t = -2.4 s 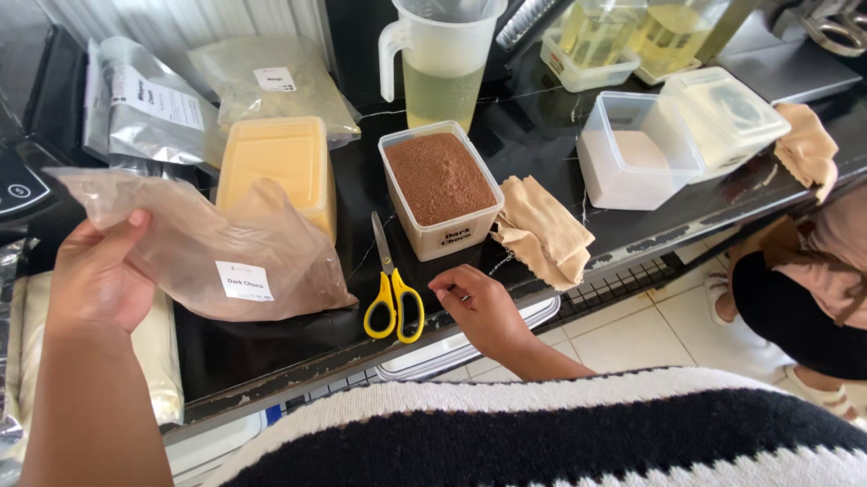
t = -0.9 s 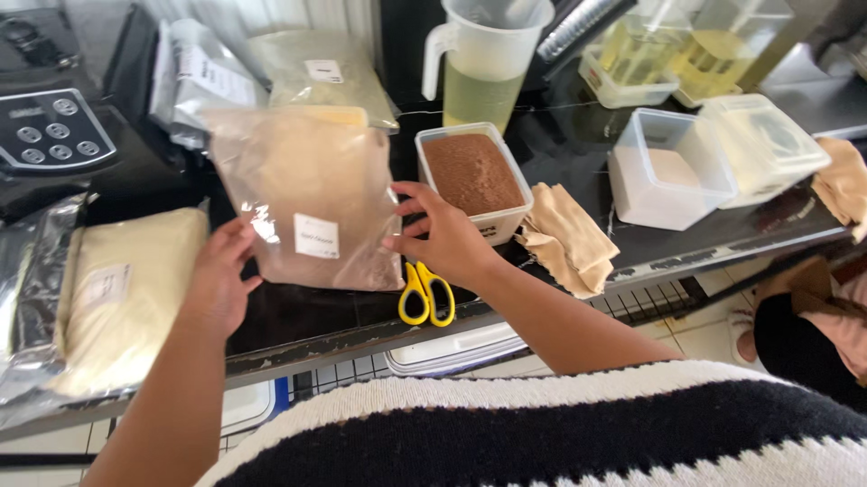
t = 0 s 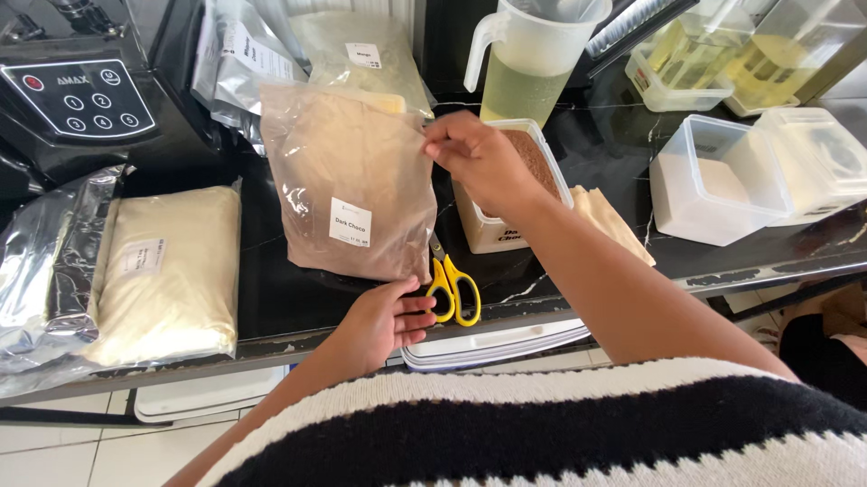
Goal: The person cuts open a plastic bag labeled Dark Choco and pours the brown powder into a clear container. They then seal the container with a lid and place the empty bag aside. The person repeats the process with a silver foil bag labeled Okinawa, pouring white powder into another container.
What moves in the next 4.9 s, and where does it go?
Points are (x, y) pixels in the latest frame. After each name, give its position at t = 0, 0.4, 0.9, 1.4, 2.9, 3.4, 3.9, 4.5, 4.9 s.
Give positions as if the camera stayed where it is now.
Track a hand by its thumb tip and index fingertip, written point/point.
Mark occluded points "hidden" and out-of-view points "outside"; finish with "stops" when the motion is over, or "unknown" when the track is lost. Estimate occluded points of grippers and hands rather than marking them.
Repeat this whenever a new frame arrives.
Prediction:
clear plastic Dark Choco bag: (352, 183) (340, 182) (331, 171) (320, 202) (682, 101) (652, 92) (641, 89) (631, 70) (630, 66)
left hand: (411, 282)/(419, 291) (408, 271)/(426, 275) (316, 239)/(373, 223) (387, 260)/(415, 290) (492, 110)/(464, 79) (519, 93)/(520, 66) (510, 84)/(511, 83) (502, 73)/(504, 73) (506, 75)/(508, 70)
right hand: (428, 151)/(424, 143) (387, 139)/(385, 136) (427, 167)/(412, 145) (439, 243)/(399, 285) (724, 152)/(748, 131) (703, 124)/(735, 100) (693, 116)/(734, 85) (693, 80)/(747, 42) (691, 84)/(751, 45)

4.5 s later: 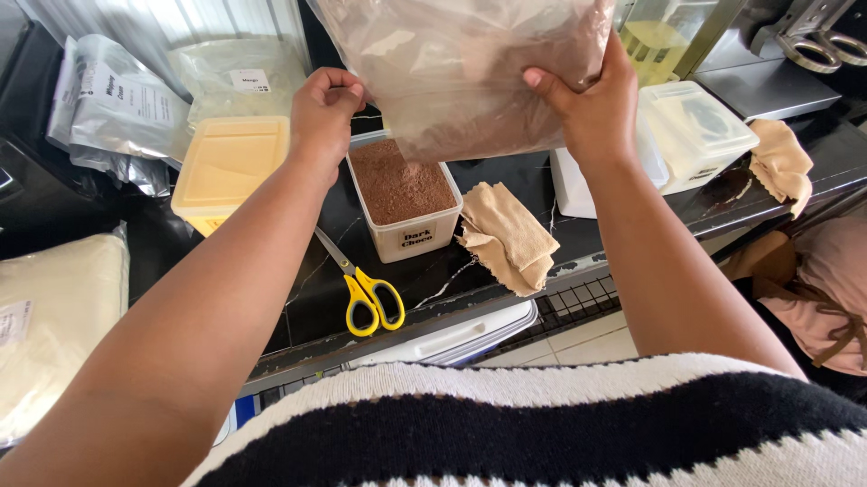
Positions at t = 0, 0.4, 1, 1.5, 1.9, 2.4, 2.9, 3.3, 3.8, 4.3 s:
clear plastic Dark Choco bag: (474, 70) (474, 67) (478, 85) (486, 75) (469, 63) (469, 57) (502, 71) (497, 56) (479, 48) (492, 58)
left hand: (359, 88)/(360, 87) (363, 89)/(364, 84) (360, 107)/(360, 105) (360, 94)/(362, 93) (352, 85)/(353, 83) (346, 65)/(347, 63) (372, 92)/(372, 92) (358, 73)/(357, 68) (350, 70)/(349, 66) (363, 73)/(363, 73)
right hand: (525, 74)/(566, 32) (528, 78)/(574, 34) (540, 78)/(584, 36) (545, 73)/(597, 24) (531, 61)/(592, 8) (525, 56)/(591, 7) (571, 62)/(637, 22) (559, 22)/outside (548, 29)/(591, 9) (569, 25)/(607, 10)

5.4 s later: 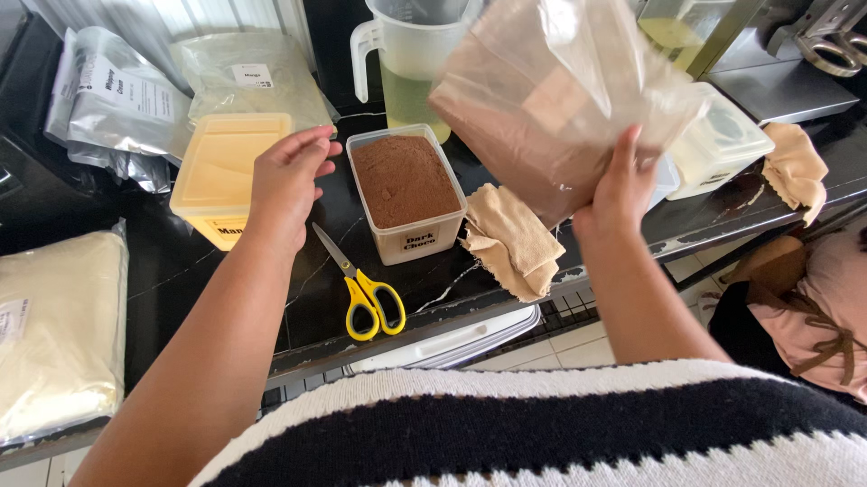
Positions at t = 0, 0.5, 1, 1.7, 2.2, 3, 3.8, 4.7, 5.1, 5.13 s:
clear plastic Dark Choco bag: (558, 103) (533, 134) (521, 129) (265, 162) (261, 214) (250, 236) stops
clear Dark Choco container of brown powder: (406, 192) (406, 192) (406, 192) (406, 192) (406, 192) (406, 194) (421, 171) stops
left hand: (325, 143)/(332, 132) (483, 164)/(462, 142) (514, 149)/(466, 102) (65, 174)/(128, 143) (80, 223)/(110, 216) (379, 212)/(359, 197) (397, 244)/(396, 252) (541, 148)/(522, 123) (580, 125)/(567, 118) (589, 121)/(577, 115)
right hand: (637, 130)/(632, 128) (602, 192)/(561, 176) (582, 183)/(530, 173) (351, 210)/(302, 216) (298, 290)/(290, 306) (453, 185)/(450, 197) (512, 209)/(495, 219) (589, 154)/(577, 175) (643, 107)/(631, 98) (651, 102)/(639, 93)

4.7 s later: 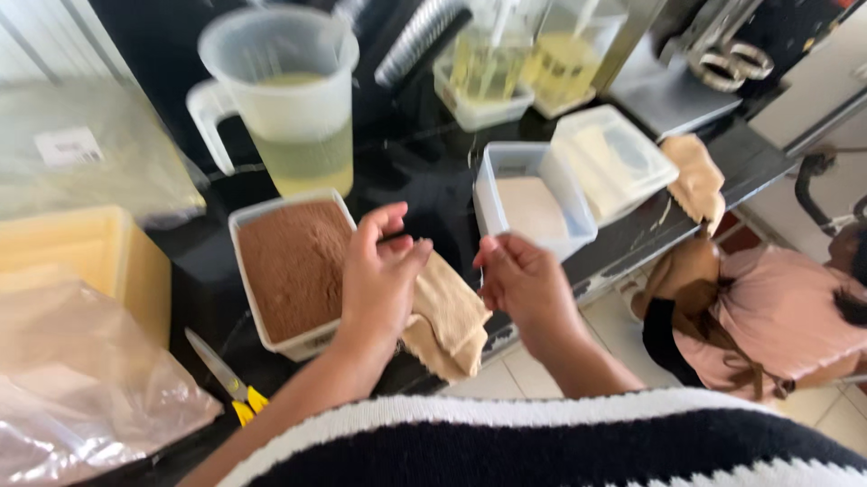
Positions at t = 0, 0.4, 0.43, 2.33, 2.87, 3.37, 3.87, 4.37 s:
clear plastic flip lid: hidden hidden hidden hidden (582, 133) (515, 148) (462, 167) (461, 197)
left hand: (427, 245)/(404, 214) (474, 208)/(462, 195) (483, 202)/(472, 191) (593, 56)/(589, 68) (564, 107)/(555, 106) (496, 127)/(482, 124) (452, 167)/(422, 152) (433, 221)/(421, 216)
right hand: (486, 246)/(477, 268) (540, 189)/(527, 173) (548, 181)/(535, 166) unknown

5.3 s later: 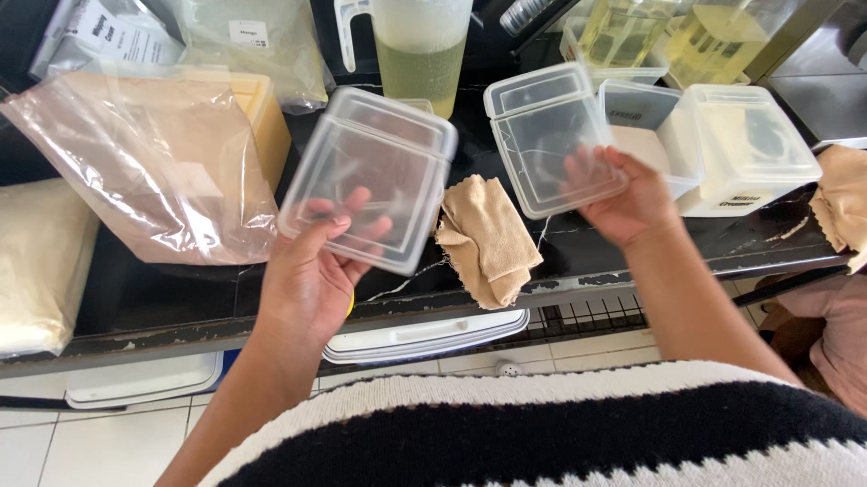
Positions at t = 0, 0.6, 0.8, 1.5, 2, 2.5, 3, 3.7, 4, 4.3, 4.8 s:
clear plastic flip lid: (368, 179) (435, 177) (444, 159) (494, 207) (503, 186) (512, 204) (504, 213) (527, 207) (517, 229) (512, 236) (400, 241)
clear plastic flip lid: (555, 138) (579, 159) (561, 176) (544, 179) (569, 164) (575, 172) (557, 175) (591, 168) (573, 160) (568, 173) (565, 154)
left hand: (344, 223)/(327, 209) (403, 237)/(397, 190) (422, 238)/(413, 199) (450, 168)/(466, 172) (442, 147)/(446, 147) (449, 166)/(447, 153) (430, 175)/(437, 167) (450, 183)/(455, 161) (458, 195)/(465, 169) (465, 207)/(471, 188) (358, 210)/(355, 193)
right hand: (608, 153)/(599, 150) (616, 172)/(593, 161) (597, 177)/(572, 169) (590, 175)/(554, 175) (606, 171)/(579, 166) (614, 174)/(584, 173) (603, 167)/(570, 172) (627, 187)/(595, 176) (612, 170)/(572, 140) (599, 183)/(566, 151) (577, 140)/(583, 128)

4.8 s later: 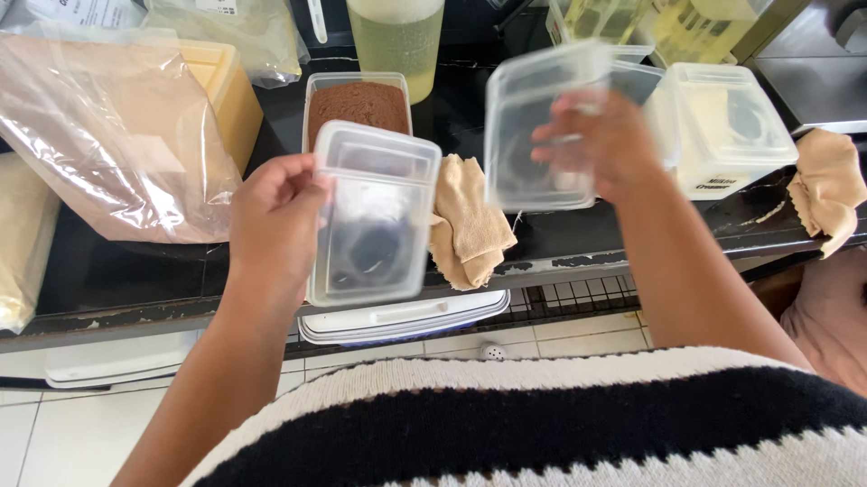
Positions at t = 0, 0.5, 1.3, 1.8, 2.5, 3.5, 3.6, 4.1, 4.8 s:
clear plastic flip lid: (373, 214) (434, 193) (434, 228) (429, 230) (445, 231) (429, 219) (426, 217) (374, 178) (362, 121)
clear plastic flip lid: (546, 127) (503, 163) stops
left hand: (328, 182)/(326, 164) (382, 164)/(385, 142) (403, 179)/(406, 150) (396, 183)/(405, 151) (408, 182)/(419, 181) (388, 156)/(396, 168) (385, 156)/(396, 166) (306, 146)/(316, 132) (320, 85)/(317, 84)
right hand: (557, 112)/(564, 100) (431, 139)/(438, 97) (428, 188)/(417, 169) (425, 198)/(420, 175) (443, 177)/(427, 166) (407, 172)/(394, 157) (400, 173)/(389, 155) (410, 135)/(416, 110) (394, 117)/(398, 114)

